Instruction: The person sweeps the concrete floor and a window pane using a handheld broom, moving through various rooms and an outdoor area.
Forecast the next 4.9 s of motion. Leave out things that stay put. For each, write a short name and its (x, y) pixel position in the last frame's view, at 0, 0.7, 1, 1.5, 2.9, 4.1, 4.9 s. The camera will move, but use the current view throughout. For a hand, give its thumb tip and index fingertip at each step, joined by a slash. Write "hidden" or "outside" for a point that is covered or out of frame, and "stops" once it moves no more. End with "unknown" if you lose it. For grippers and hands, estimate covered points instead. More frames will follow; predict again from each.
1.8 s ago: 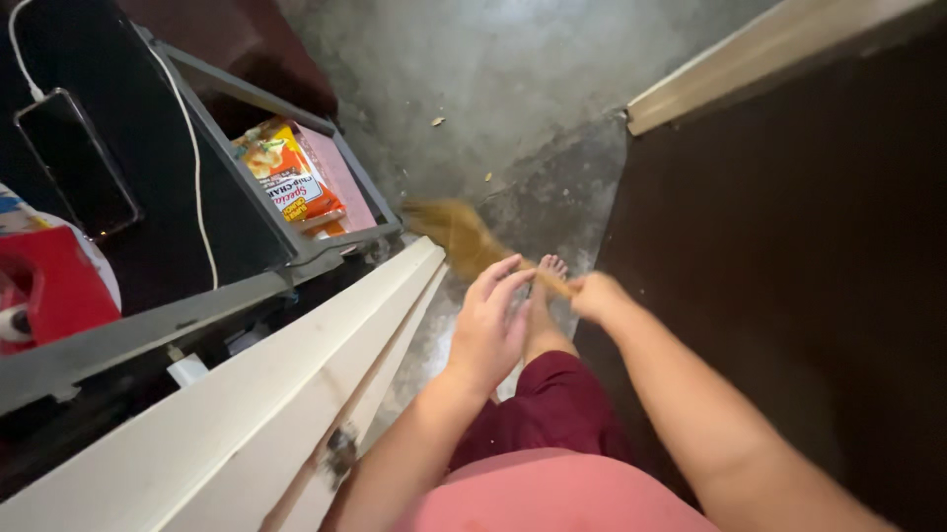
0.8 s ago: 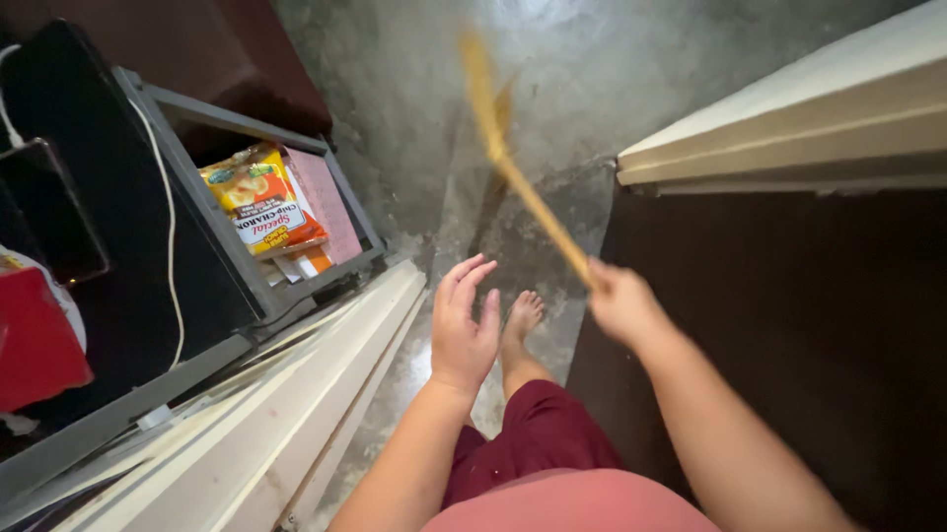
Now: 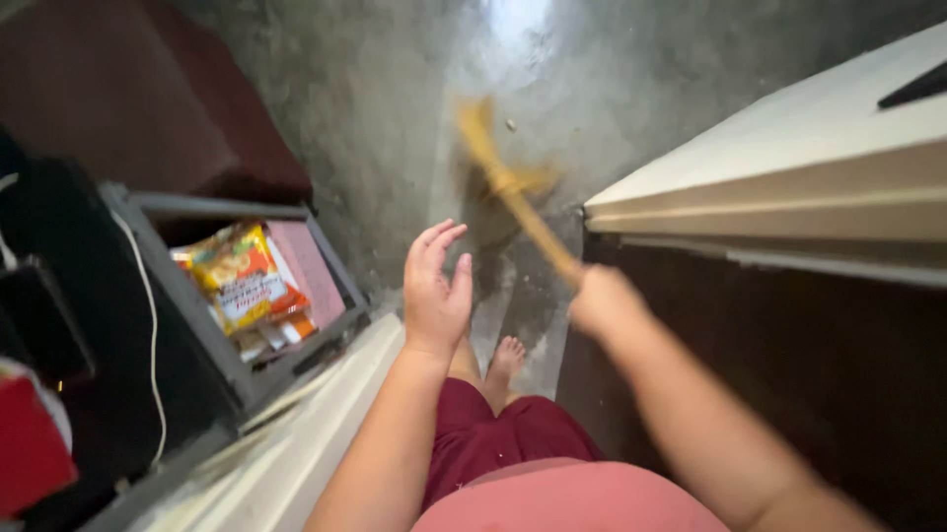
yellow grass broom: (509, 192) (506, 85) (363, 105) (502, 33) (362, 32) outside (617, 49)
left hand: (464, 256)/(459, 227) (389, 79)/(387, 45) (404, 39)/(400, 5) outside outside outside outside
right hand: (587, 304)/(571, 277) (570, 176)/(566, 157) (476, 213)/(469, 201) (561, 126)/(566, 142) (403, 102)/(403, 99) (669, 78)/(660, 64) (590, 72)/(593, 76)

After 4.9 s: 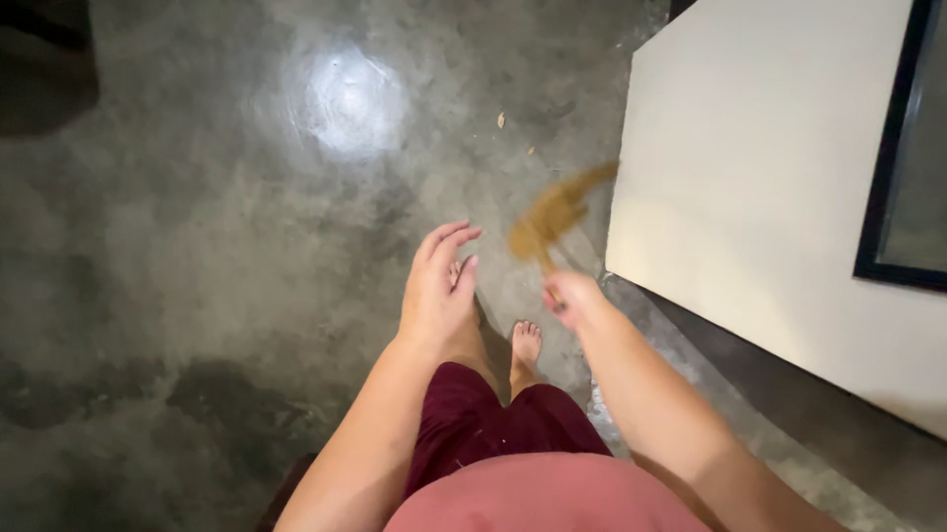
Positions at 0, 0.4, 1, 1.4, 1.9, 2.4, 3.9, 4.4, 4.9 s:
yellow grass broom: (542, 239) (548, 150) (494, 83) (616, 163) (475, 59) (506, 150) outside (235, 60) (116, 11)
left hand: (474, 264)/(476, 235) (425, 205)/(426, 173) (434, 153)/(434, 120) (446, 84)/(446, 46) (389, 8)/outside outside outside outside outside
right hand: (547, 278)/(550, 274) (588, 316)/(600, 283) (520, 187)/(518, 176) (608, 267)/(609, 249) (496, 178)/(498, 164) (483, 193)/(489, 196) outside (370, 46)/(356, 48) (288, 19)/(262, 9)

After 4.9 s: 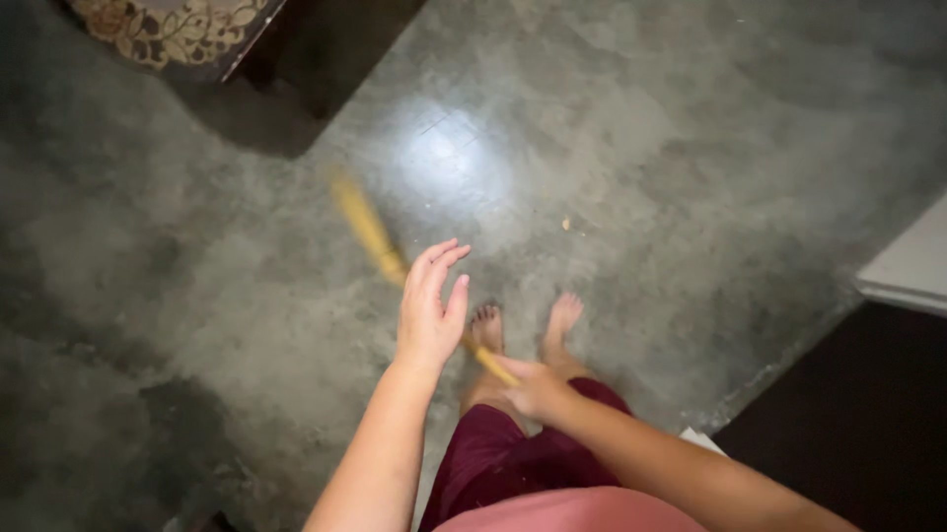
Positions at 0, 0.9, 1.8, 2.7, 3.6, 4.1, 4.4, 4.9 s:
yellow grass broom: (394, 270) (551, 227) (758, 194) (746, 179) (885, 95) (894, 65) (830, 22) outside
left hand: (463, 281)/(464, 250) (504, 259)/(511, 228) (820, 206)/(845, 173) (942, 148)/outside outside outside outside outside
right hand: (505, 388)/(492, 357) (640, 384)/(638, 355) (921, 369)/(903, 336) (764, 313)/(766, 291) (924, 252)/(930, 235) (901, 151)/(896, 149) (935, 166)/(899, 150) outside

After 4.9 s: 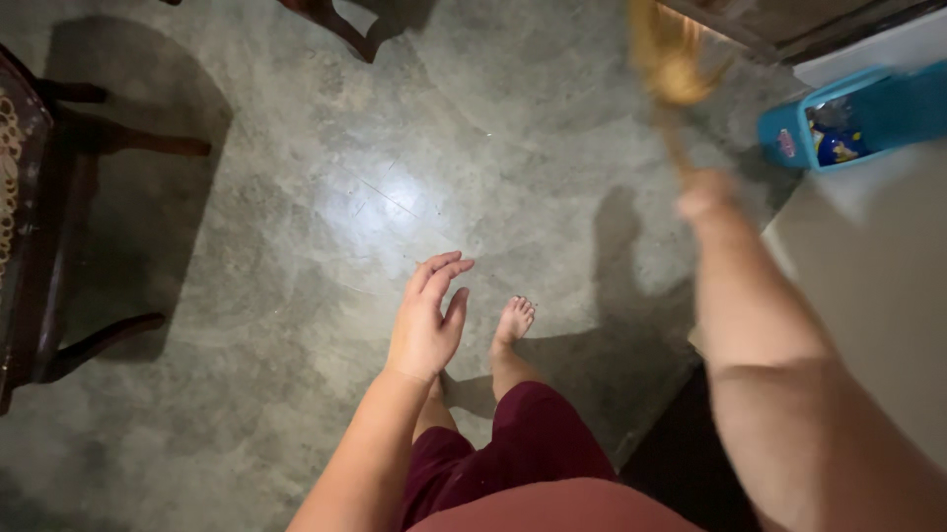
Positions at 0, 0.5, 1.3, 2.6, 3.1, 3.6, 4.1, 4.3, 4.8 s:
yellow grass broom: (667, 106) (399, 246) (197, 76) outside outside (230, 192) (239, 312) (245, 338) (195, 478)
brown wooden door: (806, 24) (806, 24) (806, 24) outside outside outside (644, 127) (632, 189) (640, 238)
left hand: (464, 292)/(469, 262) (441, 292)/(442, 259) (339, 64)/(319, 38) outside outside (255, 181)/(223, 156) (280, 310)/(287, 297) (293, 356)/(285, 335) (272, 505)/(261, 493)
right hand: (696, 194)/(702, 170) (548, 340)/(534, 318) outside outside unknown

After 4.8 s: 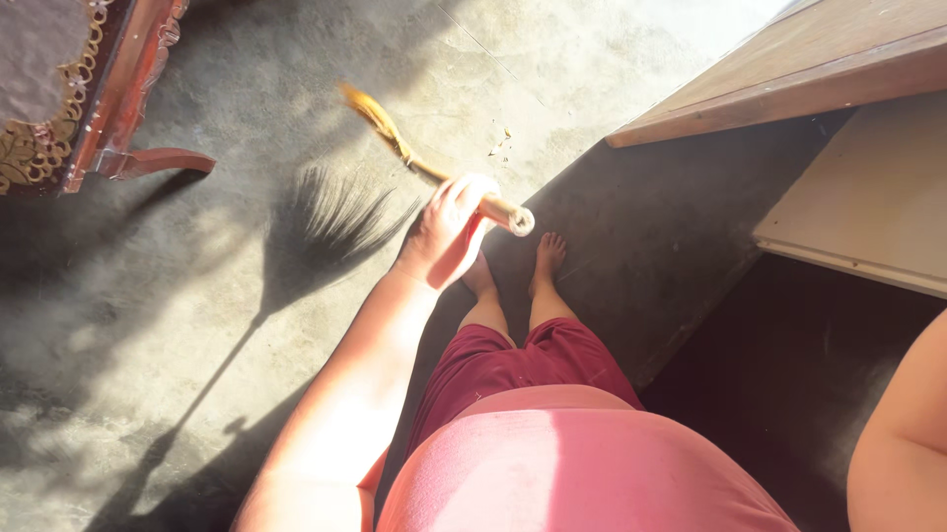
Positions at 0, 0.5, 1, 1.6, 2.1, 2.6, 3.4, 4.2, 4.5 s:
yellow grass broom: (414, 164) (398, 229) (463, 232) (450, 233) (570, 136) (370, 238) (278, 86) outside (654, 38)
left hand: (492, 211)/(491, 186) (504, 297)/(511, 285) (459, 321)/(468, 301) (451, 290)/(452, 265) (465, 294)/(463, 271) (441, 207)/(442, 190) (327, 95)/(328, 71) outside outside
right hand: (677, 184)/(683, 185) (512, 304)/(502, 275) (537, 279)/(529, 270) (592, 355)/(579, 318) (655, 215)/(641, 197) (509, 309)/(497, 290) (405, 196)/(399, 181) (693, 42)/(694, 26) (601, 209)/(622, 199)

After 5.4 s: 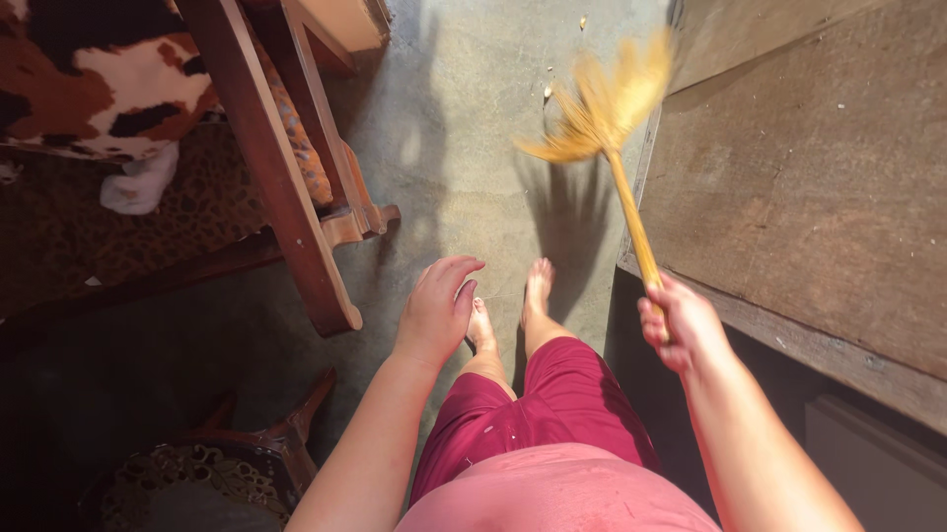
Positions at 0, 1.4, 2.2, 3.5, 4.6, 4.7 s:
yellow grass broom: (613, 154) outside outside outside outside outside
left hand: (473, 287)/(478, 265) outside outside outside outside outside
right hand: (650, 288)/(647, 272) (492, 22)/(482, 14) outside outside outside outside

